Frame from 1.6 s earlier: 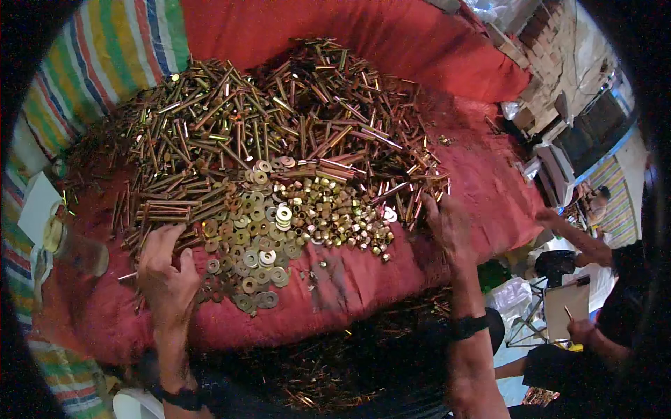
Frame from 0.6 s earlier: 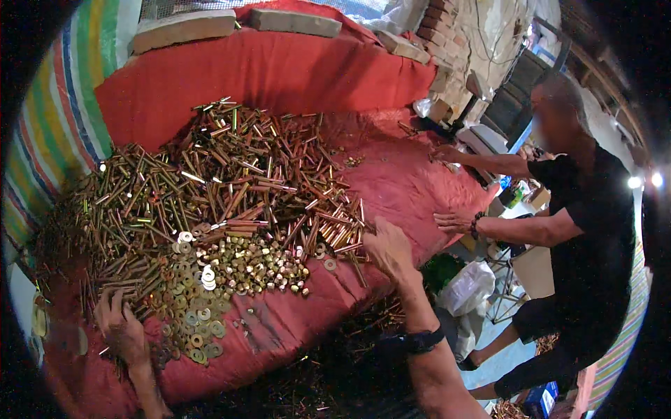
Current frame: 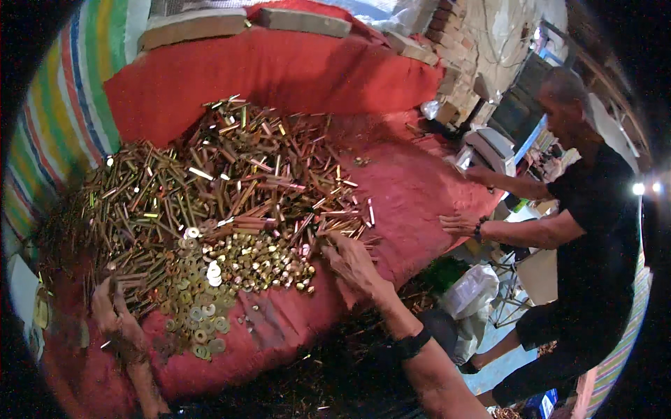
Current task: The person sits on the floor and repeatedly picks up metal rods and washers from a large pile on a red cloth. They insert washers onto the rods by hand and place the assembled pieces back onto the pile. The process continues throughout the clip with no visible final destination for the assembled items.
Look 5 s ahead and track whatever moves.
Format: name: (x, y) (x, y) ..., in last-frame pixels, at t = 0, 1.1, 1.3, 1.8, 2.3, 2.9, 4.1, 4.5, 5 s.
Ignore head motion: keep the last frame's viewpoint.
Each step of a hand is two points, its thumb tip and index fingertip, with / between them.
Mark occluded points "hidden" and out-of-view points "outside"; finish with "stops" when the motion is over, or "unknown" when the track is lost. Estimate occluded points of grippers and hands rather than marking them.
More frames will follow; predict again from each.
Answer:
long brass-colored bolt: hidden (173, 320) (176, 327) (182, 317) (211, 318) (240, 333) (229, 334) (229, 342) (240, 345)
flat brass washer: hidden (229, 321) (232, 320) (240, 317) (247, 315) (260, 319) (233, 331) (238, 337) hidden
copper-colored metal sleeve: hidden hidden hidden hidden (258, 297) (282, 312) (271, 294) (275, 301) (255, 334)
left hand: (114, 288)/(111, 279) (164, 314)/(166, 303) (170, 320)/(176, 311) (179, 314)/(177, 294) (213, 318)/(199, 311) (241, 339)/(229, 338) (233, 335)/(225, 339) (226, 334)/(225, 337) (242, 342)/(252, 333)
right hand: (326, 251)/(327, 241) (240, 331)/(229, 315) (239, 328)/(229, 312) (244, 315)/(250, 312) (247, 317)/(250, 312) (267, 321)/(260, 315) (279, 252)/(271, 284) (259, 285)/(266, 283) (300, 293)/(310, 282)

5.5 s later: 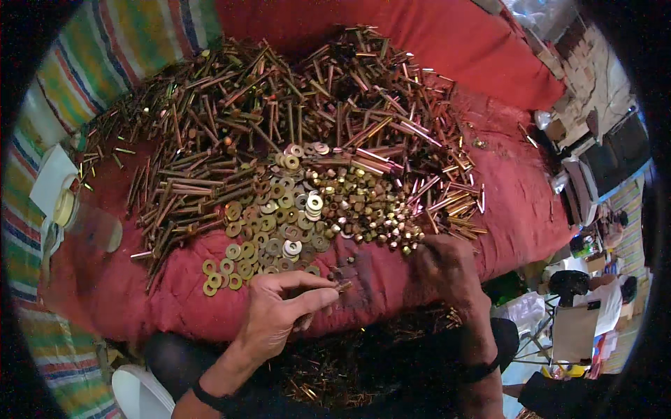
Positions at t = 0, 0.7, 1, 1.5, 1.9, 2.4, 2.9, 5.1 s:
long brass-colored bolt: (320, 296) (323, 321) (327, 313) (342, 314) (326, 306) (327, 307) (328, 310) hidden
copper-colored metal sleeve: (340, 288) (347, 315) (351, 309) (355, 309) (349, 302) (351, 304) (353, 308) hidden
brass cone nut: hidden (364, 311) (369, 304) (369, 305) (364, 296) (366, 300) (366, 304) hidden
left hand: (333, 295)/(334, 290) (336, 309)/(340, 320) (350, 313)/(343, 305) (347, 322)/(345, 307) (343, 309)/(338, 304) (344, 311)/(342, 307) (342, 313)/(343, 310) (220, 265)/(216, 254)
right hand: (416, 251)/(418, 240) (373, 322)/(364, 299) (367, 313)/(364, 296) (373, 279)/(369, 307) (365, 308)/(367, 275) (375, 301)/(375, 287) (372, 308)/(371, 290) (352, 263)/(359, 268)

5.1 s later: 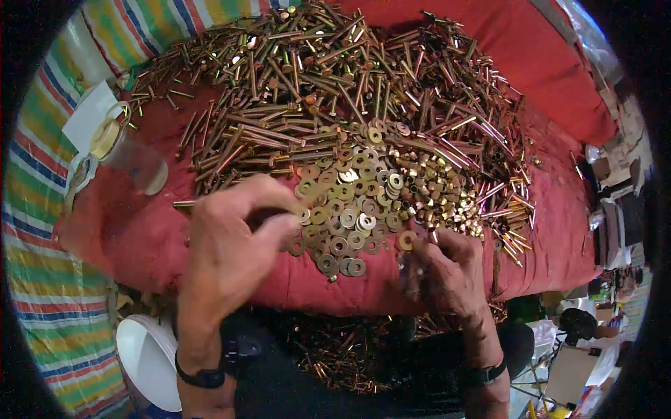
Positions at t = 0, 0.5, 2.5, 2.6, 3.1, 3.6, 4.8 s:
long brass-colored bolt: (275, 213) (382, 267) (386, 276) (380, 274) (378, 266) (383, 288) (387, 295)
flat brass washer: (407, 241) (411, 260) hidden hidden hidden hidden hidden
copper-colored metal sleeve: (432, 236) (418, 273) (411, 277) (409, 273) (405, 262) (410, 284) (416, 294)
left hand: (289, 227)/(287, 214) (375, 274)/(384, 267) (400, 284)/(403, 277) (398, 278)/(398, 276) (395, 265)/(395, 267) (398, 281)/(394, 292) (407, 294)/(400, 301)
right hand: (420, 250)/(423, 255) (411, 280)/(414, 264) (464, 254)/(468, 240) (465, 256)/(466, 241) (461, 244)/(464, 234) (429, 301)/(434, 275) (438, 300)/(442, 274)

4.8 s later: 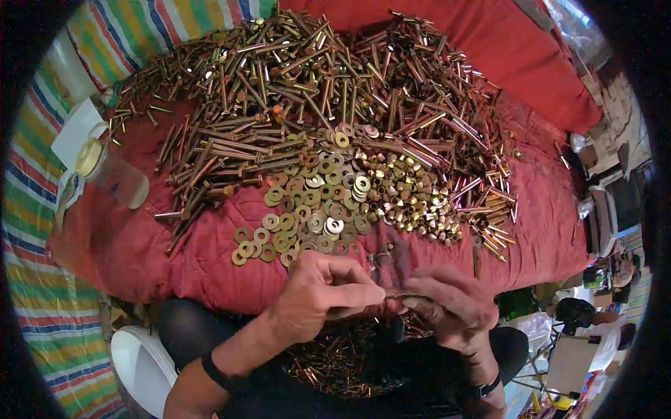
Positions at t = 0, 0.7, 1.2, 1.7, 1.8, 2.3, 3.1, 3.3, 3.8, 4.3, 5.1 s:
flat brass washer: hidden hidden hidden hidden hidden hidden hidden hidden hidden (351, 264) (371, 243)
copper-colored metal sleeve: hidden hidden hidden hidden hidden hidden hidden hidden hidden (366, 266) (399, 246)
left hand: (376, 295)/(371, 303) (385, 303)/(377, 297) (379, 294)/(370, 290) (379, 294)/(373, 293) (380, 296)/(374, 294) (379, 299)/(376, 297) (266, 191)/(280, 169) (262, 178)/(271, 164) (250, 183)/(252, 183) (233, 199)/(244, 179) (243, 201)/(246, 192)
right hand: (409, 301)/(410, 274) (408, 286)/(400, 293) (409, 294)/(410, 268) (409, 295)/(414, 269) (404, 306)/(406, 272) (403, 302)/(403, 279) (480, 225)/(481, 207) (478, 216)/(476, 205) (341, 282)/(347, 268) (359, 271)/(367, 266) (384, 252)/(376, 254)

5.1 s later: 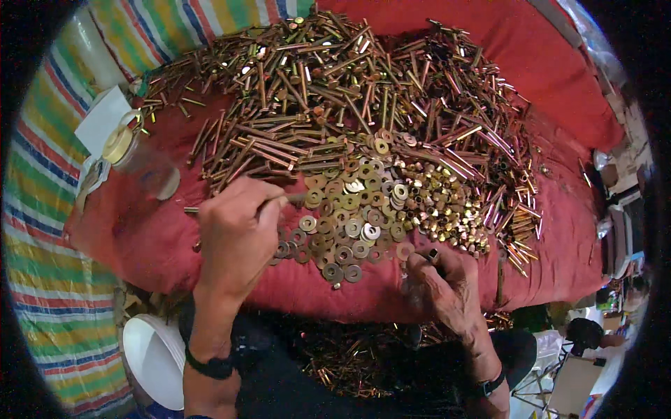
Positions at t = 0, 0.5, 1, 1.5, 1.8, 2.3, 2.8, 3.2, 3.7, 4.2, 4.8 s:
long brass-colored bolt: (275, 202) (384, 261) (403, 267) (407, 273) (409, 277) (391, 269) (381, 271) (380, 274) (380, 284) (385, 303) (395, 302)
flat brass washer: (405, 250) (423, 259) (404, 269) (407, 273) (409, 276) hidden hidden hidden hidden hidden hidden
copper-colored metal sleeve: (432, 256) (444, 257) (457, 256) (470, 255) (472, 252) (455, 243) (407, 263) (408, 267) (409, 278) (413, 302) (422, 303)
left hand: (283, 201)/(287, 193) (376, 263)/(377, 259) (392, 275)/(392, 269) (394, 283)/(395, 274) (399, 285)/(397, 277) (375, 249)/(385, 252) (390, 267)/(398, 259) (396, 270)/(401, 266) (398, 280)/(397, 279) (401, 295)/(396, 305) (415, 305)/(407, 303)
right hand: (417, 261)/(409, 261) (427, 263)/(425, 267) (511, 222)/(484, 231) (508, 222)/(489, 219) (512, 220)/(493, 220) (439, 230)/(445, 219) (445, 258)/(447, 247) (460, 247)/(468, 240) (449, 274)/(439, 257) (432, 312)/(434, 292) (440, 292)/(433, 302)

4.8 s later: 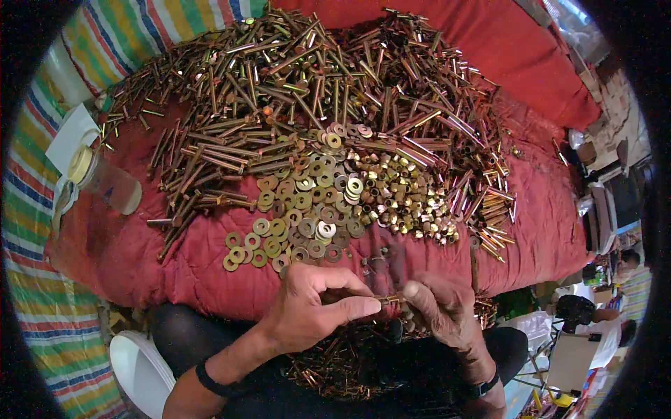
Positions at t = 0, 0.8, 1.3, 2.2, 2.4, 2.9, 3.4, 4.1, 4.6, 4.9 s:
long brass-colored bolt: hidden hidden hidden hidden hidden hidden (253, 206) (326, 240) (340, 256) (350, 270)
flat brass washer: hidden hidden hidden hidden hidden hidden (364, 246) (371, 254) (350, 256) (359, 269)
copper-colored metal sleeve: hidden hidden hidden hidden hidden hidden hidden (410, 256) (405, 256) (404, 269)
left hand: (377, 304)/(369, 301) (376, 300)/(370, 302) (373, 297)/(367, 303) (229, 206)/(246, 183) (231, 200)/(241, 185) (265, 211)/(273, 189) (265, 201)/(263, 188) (330, 236)/(317, 222) (335, 259)/(324, 257) (344, 271)/(333, 266)
right hand: (404, 288)/(400, 298) (402, 300)/(403, 284) (394, 308)/(396, 282) (475, 210)/(470, 196) (473, 192)/(472, 176) (353, 274)/(340, 236) (376, 249)/(373, 247) (377, 257)/(378, 255) (405, 274)/(396, 242) (405, 284)/(390, 258)

